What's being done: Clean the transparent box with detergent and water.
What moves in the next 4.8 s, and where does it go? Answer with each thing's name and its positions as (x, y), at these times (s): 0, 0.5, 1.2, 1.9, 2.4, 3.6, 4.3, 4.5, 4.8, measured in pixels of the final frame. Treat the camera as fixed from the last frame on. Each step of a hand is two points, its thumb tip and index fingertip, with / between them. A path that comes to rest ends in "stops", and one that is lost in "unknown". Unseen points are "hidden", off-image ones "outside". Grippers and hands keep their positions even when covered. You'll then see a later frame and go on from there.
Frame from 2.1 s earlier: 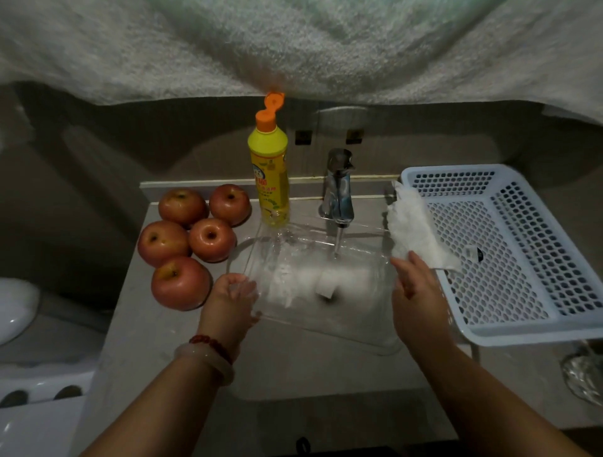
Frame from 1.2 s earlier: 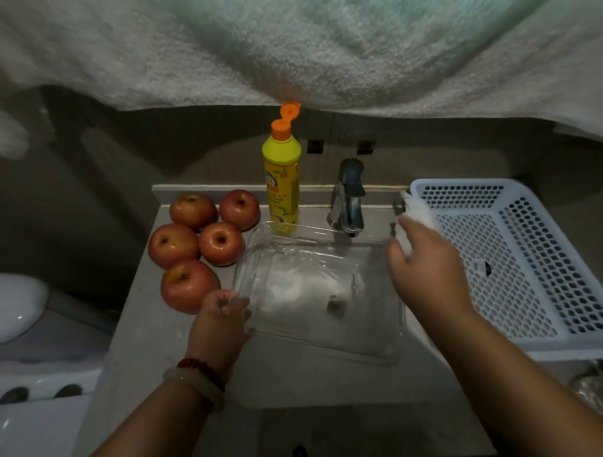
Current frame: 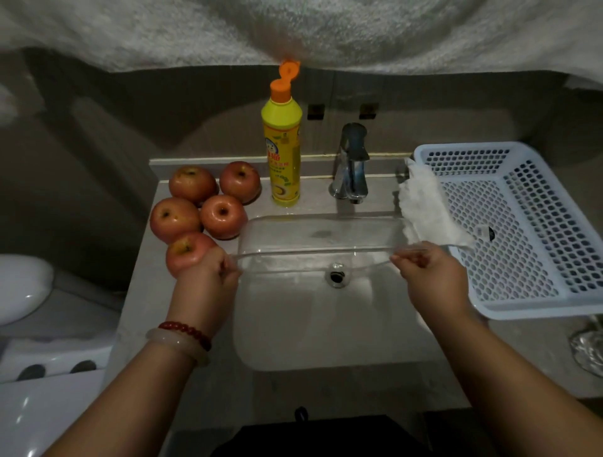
transparent plastic box: (318, 247) (334, 254) (339, 231) (339, 224) (342, 225) (330, 238) (306, 226) (317, 235) (328, 244)
white wiping cloth: (429, 209) (429, 209) (429, 209) (418, 190) (485, 127) (263, 248) (355, 254) (371, 140) (322, 155)
left hand: (237, 267)/(232, 276) (244, 257)/(235, 271) (255, 262)/(253, 249) (260, 255)/(264, 253) (258, 253)/(268, 256) (230, 237)/(237, 266) (204, 224)/(209, 243) (221, 220)/(224, 238) (233, 238)/(238, 257)
right hand: (392, 254)/(394, 251) (409, 246)/(413, 252) (432, 230)/(434, 225) (436, 206)/(439, 179) (527, 139)/(535, 94) (262, 277)/(247, 232) (370, 279)/(363, 248) (363, 178)/(386, 112) (339, 176)/(349, 131)

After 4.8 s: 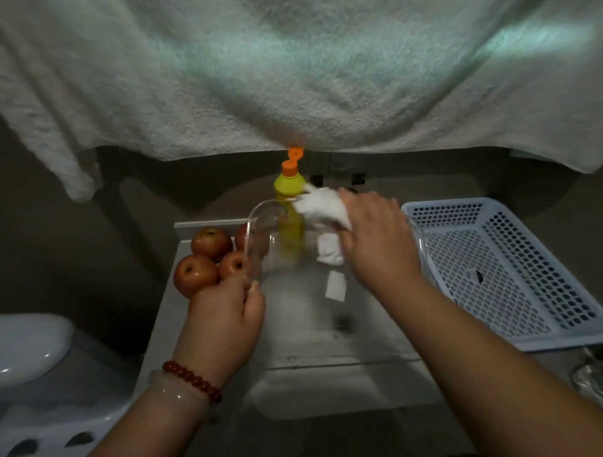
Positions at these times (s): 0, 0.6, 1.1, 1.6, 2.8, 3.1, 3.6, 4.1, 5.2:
transparent plastic box: (334, 285) (309, 262) (300, 258) (325, 274) (326, 296) (311, 322) (305, 307) (321, 259) (317, 216)
white wiping cloth: (323, 215) (375, 231) (448, 232) (351, 209) (263, 259) (331, 227) (293, 246) (269, 265) (388, 222)
left hand: (257, 283)/(261, 299) (228, 270)/(236, 289) (221, 269)/(219, 284) (245, 288)/(244, 272) (254, 256)/(267, 242) (241, 259)/(259, 243) (229, 243)/(246, 229) (234, 228)/(243, 210) (220, 204)/(225, 183)
right hand: (339, 230)/(344, 196) (393, 255)/(403, 209) (458, 249)/(441, 247) (329, 247)/(328, 181) (263, 288)/(254, 231) (329, 240)/(331, 209) (293, 268)/(298, 221) (281, 299)/(275, 249) (393, 212)/(391, 202)

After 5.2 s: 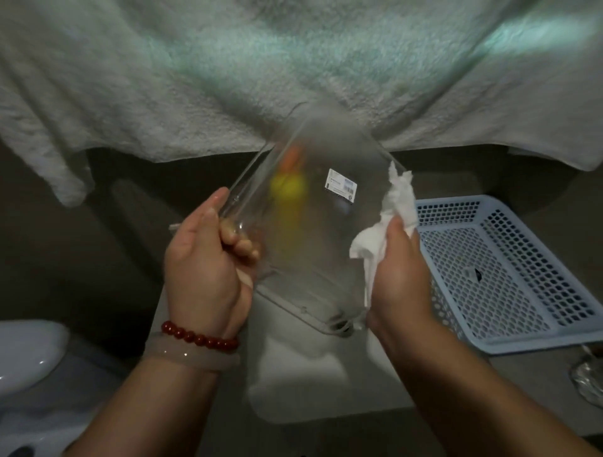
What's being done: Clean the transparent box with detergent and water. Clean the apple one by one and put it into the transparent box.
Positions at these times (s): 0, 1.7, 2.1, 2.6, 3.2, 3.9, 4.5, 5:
transparent plastic box: (316, 219) (374, 250) (317, 315) (239, 410) (226, 408) (220, 400) stops
white wiping cloth: (388, 224) hidden hidden (417, 259) stops
red apple: hidden hidden (208, 309) (208, 309) (208, 309) (211, 302) (234, 286) (369, 292)
left hand: (216, 208)/(221, 186) (256, 218)/(291, 205) (200, 331)/(219, 278) (137, 412)/(127, 369) (136, 400)/(142, 386) (229, 307)/(204, 278) (255, 297)/(231, 257) (383, 301)/(355, 252)
right hand: (393, 214)/(391, 202) (456, 176)/(420, 196) (433, 210)/(400, 224) (318, 364)/(303, 307) (294, 364)/(285, 320) (292, 346)/(304, 306) (292, 340)/(305, 307) (366, 285)/(368, 269)

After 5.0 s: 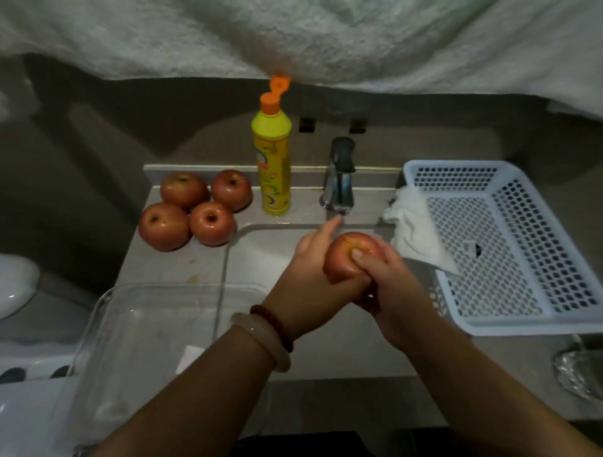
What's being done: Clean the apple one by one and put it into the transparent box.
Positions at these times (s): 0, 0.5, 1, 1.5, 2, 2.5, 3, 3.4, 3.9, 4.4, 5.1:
red apple: (352, 259) (336, 249) (337, 237) (342, 238) (344, 238) (339, 240) (333, 236) (334, 241) stops
left hand: (365, 272)/(341, 213) (335, 231)/(326, 229) (340, 220)/(331, 223) (337, 218)/(338, 229) (339, 218)/(342, 223) (330, 217)/(332, 225) (325, 218)/(326, 221) (331, 222)/(344, 230) (325, 215)/(331, 225) (332, 218)/(338, 229) (335, 217)/(333, 217)
right hand: (349, 252)/(354, 234) (364, 184)/(380, 144) (343, 164)/(329, 146) (344, 157)/(330, 143) (342, 159)/(330, 139) (357, 233)/(351, 234) (350, 214)/(336, 216) (341, 221)/(331, 226) (338, 220)/(330, 226) (338, 218)/(331, 225) (335, 224)/(324, 234)

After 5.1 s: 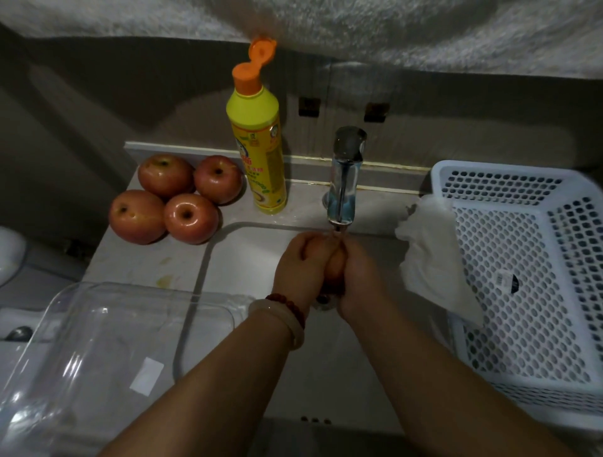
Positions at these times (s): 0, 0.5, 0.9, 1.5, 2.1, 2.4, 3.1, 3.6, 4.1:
red apple: (328, 260) (328, 264) (330, 258) (328, 258) (319, 259) (308, 262) (265, 263) (232, 268) (254, 257)
yellow detergent bottle with orange cap: (259, 146) (259, 146) (259, 146) (259, 146) (259, 146) (259, 146) (259, 146) (259, 149) (353, 190)
left hand: (330, 230)/(329, 229) (323, 232)/(326, 235) (328, 233)/(327, 231) (329, 226)/(329, 238) (342, 246)/(314, 225) (331, 254)/(302, 222) (294, 253)/(255, 222) (265, 268)/(229, 229) (290, 287)/(248, 210)
right hand: (332, 236)/(319, 244) (327, 240)/(318, 244) (333, 235)/(320, 239) (335, 232)/(326, 230) (359, 227)/(354, 210) (344, 174)/(359, 126) (232, 146)/(284, 97) (226, 146)/(260, 109) (295, 223)/(319, 137)

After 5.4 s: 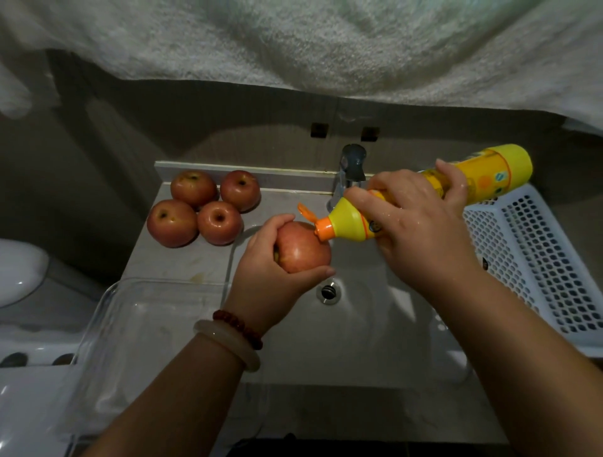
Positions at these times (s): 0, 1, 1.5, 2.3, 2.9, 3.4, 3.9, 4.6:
red apple: (302, 250) (286, 234) (282, 244) (280, 235) (319, 241) (339, 227) (359, 221) (351, 226)
yellow detergent bottle with orange cap: (429, 193) (390, 205) (336, 192) (281, 159) (294, 156) stops
left hand: (331, 272)/(297, 214) (317, 243)/(274, 196) (313, 254)/(272, 206) (309, 245)/(269, 202) (363, 267)/(322, 200) (291, 204)/(324, 200) (333, 197)/(340, 188) (356, 212)/(345, 184)
right hand: (380, 228)/(353, 189) (372, 224)/(372, 174) (325, 196)/(336, 153) (264, 158)/(291, 124) (317, 235)/(302, 191) (356, 197)/(336, 168) (333, 233)/(366, 173) (378, 203)/(363, 179)

